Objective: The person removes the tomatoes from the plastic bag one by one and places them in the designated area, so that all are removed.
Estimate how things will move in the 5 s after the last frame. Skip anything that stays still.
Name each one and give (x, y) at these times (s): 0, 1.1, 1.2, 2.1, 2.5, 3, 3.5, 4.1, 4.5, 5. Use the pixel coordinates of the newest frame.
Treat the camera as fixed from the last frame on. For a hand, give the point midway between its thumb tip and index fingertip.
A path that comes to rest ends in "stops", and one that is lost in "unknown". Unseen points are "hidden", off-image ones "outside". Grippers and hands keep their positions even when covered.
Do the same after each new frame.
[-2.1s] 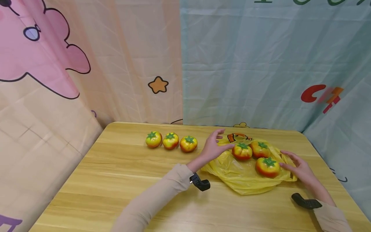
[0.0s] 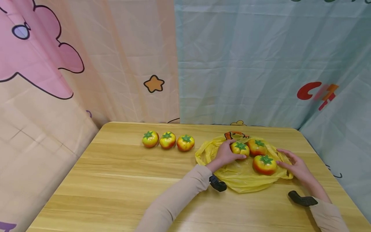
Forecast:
yellow-red tomato: (240, 150) (238, 145) (237, 145) (220, 149) (210, 152) (196, 156) (186, 158) stops
left hand: (240, 149) (239, 144) (238, 144) (221, 147) (209, 151) (196, 155) (185, 157) (183, 155) stops

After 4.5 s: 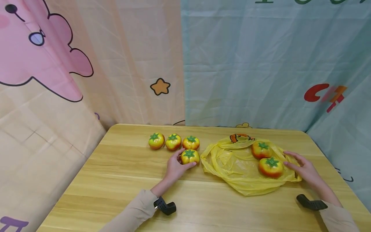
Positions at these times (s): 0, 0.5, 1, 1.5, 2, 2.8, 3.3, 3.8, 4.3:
left hand: (189, 156) (190, 155) (188, 153) (201, 148) (225, 148) (256, 151) (267, 160) (272, 166) (270, 168)

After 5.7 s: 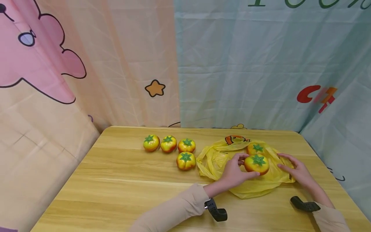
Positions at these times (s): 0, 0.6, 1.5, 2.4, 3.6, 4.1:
yellow-red tomato: (257, 164) (237, 164) (203, 158) (167, 154) (166, 161) (167, 160)
left hand: (254, 166) (235, 165) (200, 161) (163, 158) (162, 163) (163, 163)

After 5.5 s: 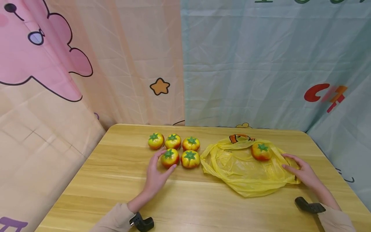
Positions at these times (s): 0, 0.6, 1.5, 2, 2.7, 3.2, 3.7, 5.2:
left hand: (170, 159) (192, 158) (235, 148) (251, 145) (261, 145) (262, 148) (263, 150) (265, 151)

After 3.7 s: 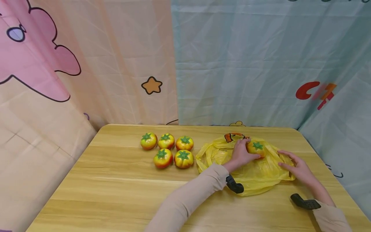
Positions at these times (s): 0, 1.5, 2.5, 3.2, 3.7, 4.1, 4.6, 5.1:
yellow-red tomato: (256, 149) (259, 150) (249, 151) (227, 148) (207, 147) (192, 149) (172, 146) (149, 143)
left hand: (256, 148) (258, 149) (247, 151) (225, 148) (204, 147) (188, 150) (168, 148) (146, 145)

